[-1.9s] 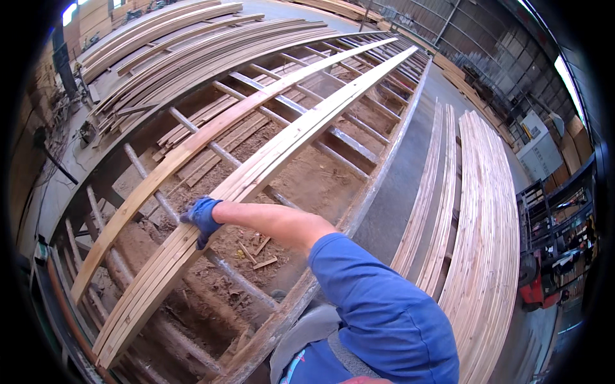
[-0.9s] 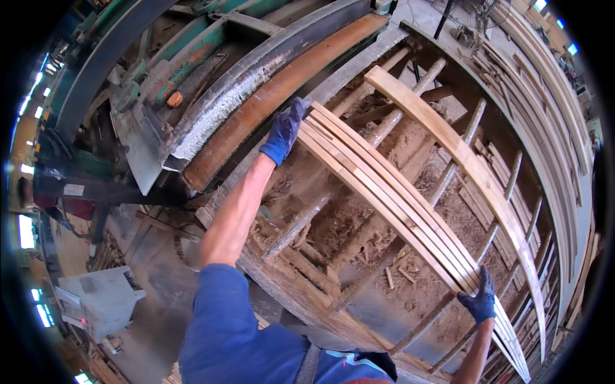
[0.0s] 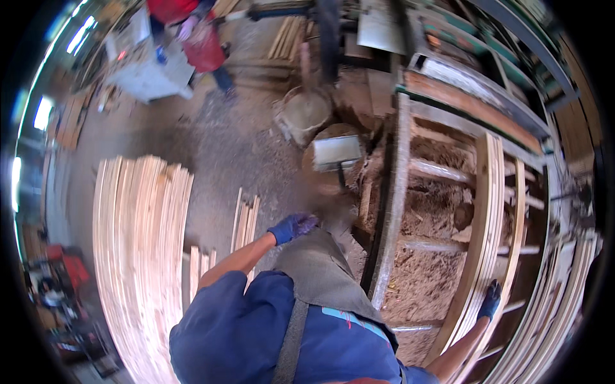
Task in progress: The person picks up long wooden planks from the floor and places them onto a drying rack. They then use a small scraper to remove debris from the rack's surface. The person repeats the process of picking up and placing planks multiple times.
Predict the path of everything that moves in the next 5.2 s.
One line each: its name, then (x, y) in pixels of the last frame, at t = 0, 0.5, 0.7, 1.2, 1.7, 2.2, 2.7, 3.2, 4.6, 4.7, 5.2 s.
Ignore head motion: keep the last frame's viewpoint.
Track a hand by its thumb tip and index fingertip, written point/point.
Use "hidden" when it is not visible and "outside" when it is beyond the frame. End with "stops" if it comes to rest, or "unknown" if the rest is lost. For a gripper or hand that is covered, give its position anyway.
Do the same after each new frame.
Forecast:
thick bundle of long planks: (478, 259) outside outside outside outside outside outside outside hidden hidden hidden
group of pinkish wooden planks: (200, 269) (200, 269) (200, 269) (200, 269) (200, 269) (200, 269) (200, 269) (200, 269) (200, 269) (200, 269) (208, 279)
left hand: (313, 224)/(316, 220) (255, 271)/(263, 277) (253, 279)/(261, 283) (258, 300)/(268, 300) (281, 314)/(290, 307) (303, 302)/(310, 294) (265, 313)/(269, 304) (294, 276)/(298, 266) (222, 281)/(231, 283) (219, 277)/(227, 281) (225, 282)/(230, 286)
right hand: (493, 285)/(493, 281) (500, 270)/(501, 265) (491, 265)/(491, 261) (458, 139)/(454, 126) (182, 295)/(182, 289) (214, 349)/(215, 345) (195, 288)/(196, 283) (210, 211)/(212, 208) (180, 252)/(181, 247) (187, 248)/(187, 243) (201, 255)/(200, 252)

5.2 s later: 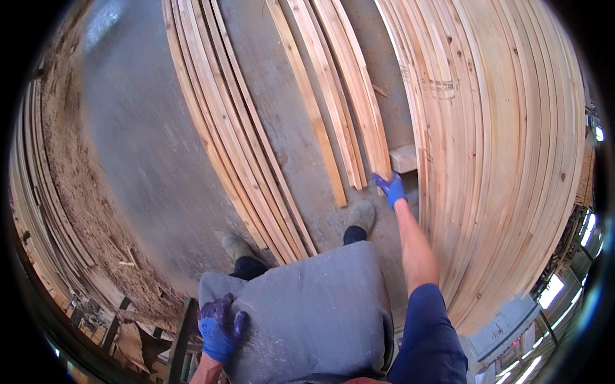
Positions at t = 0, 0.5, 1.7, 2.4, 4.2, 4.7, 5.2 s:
small bunch of long planks: (309, 101) (309, 101) (309, 101) (309, 101) (239, 172) (234, 177) (200, 159)
group of pinkish wooden planks: (348, 82) (258, 59) (219, 144) (262, 194) stops
left hand: (244, 317)/(231, 299) (238, 307)/(226, 293) (246, 337)/(238, 323) (253, 355)/(244, 344) (250, 230)/(260, 237) (258, 234)/(257, 239) (233, 243)/(238, 241)
right hand: (373, 176)/(379, 170) (322, 202)/(331, 195) (326, 258)/(328, 249) (313, 258)/(314, 259) (266, 254)/(270, 248) (261, 248)/(266, 242) (288, 194)/(302, 178)

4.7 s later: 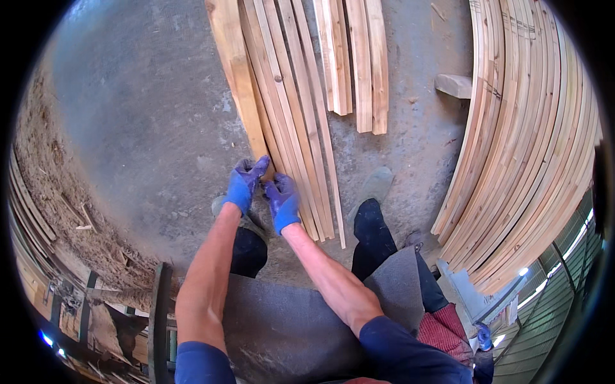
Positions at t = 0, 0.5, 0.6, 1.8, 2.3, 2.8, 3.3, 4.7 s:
small bunch of long planks: (238, 77) (188, 30) (196, 1) hidden hidden hidden hidden hidden
left hand: (266, 159)/(262, 168) (237, 165)/(240, 166) (244, 167)/(254, 165) outside unknown
right hand: (267, 182)/(273, 173) (331, 94)/(354, 76) (333, 99)/(353, 76) outside/(178, 356) unknown

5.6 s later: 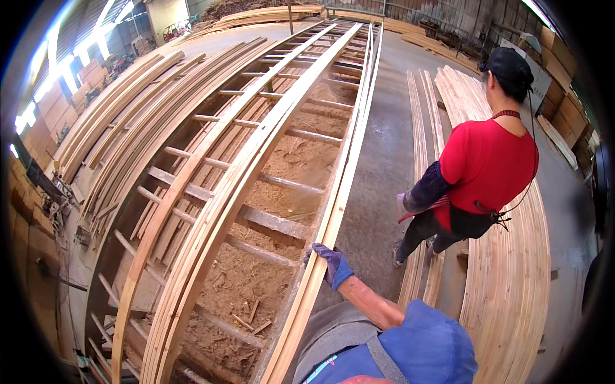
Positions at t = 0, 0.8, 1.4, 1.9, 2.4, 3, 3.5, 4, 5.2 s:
small bunch of long planks: (344, 178) (285, 186) (286, 200) (259, 217) (256, 255) stops
single thin wooden plank: hidden hidden hidden hidden hidden hidden (406, 367) (409, 356) (410, 356)
left hand: outside outside (235, 354)/(212, 341) (224, 345)/(203, 336) (247, 351)/(231, 337) outside outside outside outside
right hand: (319, 249)/(317, 247) (257, 234)/(265, 239) (272, 248)/(280, 243) (372, 339)/(372, 339) outside outside outside outside outside

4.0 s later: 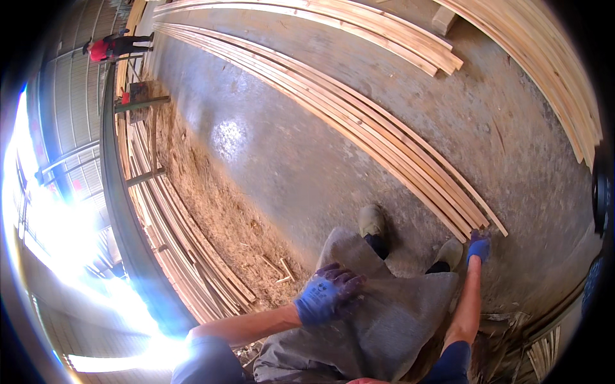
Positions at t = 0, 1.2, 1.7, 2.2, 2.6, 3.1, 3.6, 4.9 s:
single thin wooden plank: (356, 120) (362, 114) (305, 99) (93, 219) (95, 296) (95, 257) (79, 195) (128, 205)
left hand: (359, 297)/(362, 278) (362, 292)/(366, 277) (366, 298)/(365, 283) (199, 250)/(228, 249) (237, 375)/(251, 381) (210, 374)/(214, 367) (202, 378)/(202, 368) (204, 374)/(210, 373)
right hand: (474, 229)/(485, 232) (484, 221)/(486, 227) (462, 232)/(463, 233) outside (201, 308)/(213, 307) (191, 295)/(197, 298) (132, 174)/(135, 178) (130, 238)/(134, 238)

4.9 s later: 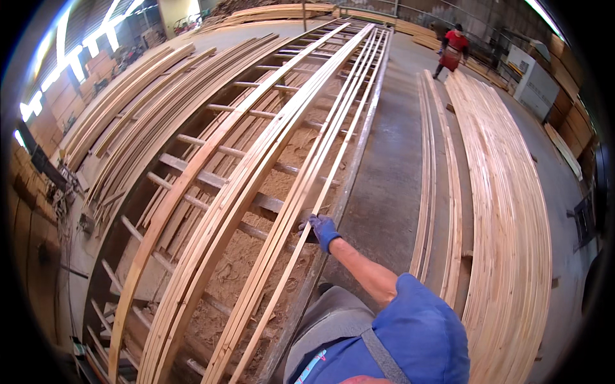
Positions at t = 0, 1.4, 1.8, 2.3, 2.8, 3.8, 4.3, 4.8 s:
small bunch of long planks: (309, 171) (309, 171) (309, 171) (351, 69) (354, 74) (352, 86) (352, 96) (343, 104)
single thin wooden plank: (330, 180) (323, 142) (323, 142) (323, 142) (323, 142) (373, 58) (370, 72) (327, 170)
left hand: outside (347, 123)/(332, 109) (355, 87)/(340, 77) (362, 73)/(347, 66) (360, 77)/(353, 72) (361, 75)/(353, 70) (367, 68)/(359, 63) (366, 81)/(361, 81)
right hand: (310, 216)/(306, 217) (425, 195)/(425, 198) (428, 165)/(428, 169) (433, 176)/(434, 180) (421, 96)/(421, 98) (372, 63)/(372, 63) (375, 57)/(371, 56) (363, 72)/(354, 69)

